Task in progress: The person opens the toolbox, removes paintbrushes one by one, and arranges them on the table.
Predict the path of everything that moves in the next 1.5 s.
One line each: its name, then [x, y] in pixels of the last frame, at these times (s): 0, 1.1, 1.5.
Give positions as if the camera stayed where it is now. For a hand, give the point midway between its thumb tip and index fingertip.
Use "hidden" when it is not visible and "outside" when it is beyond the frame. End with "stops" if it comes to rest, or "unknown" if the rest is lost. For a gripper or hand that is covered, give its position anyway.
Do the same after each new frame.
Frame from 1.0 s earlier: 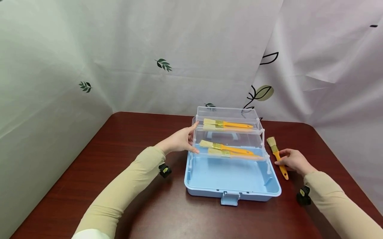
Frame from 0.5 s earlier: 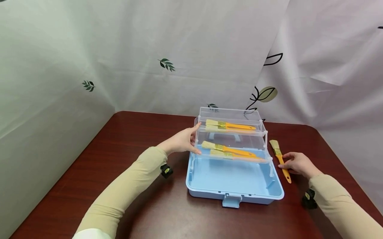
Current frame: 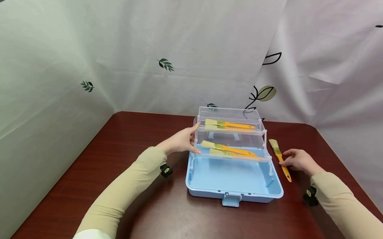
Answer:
right hand: [283, 161] [255, 118] [236, 116]

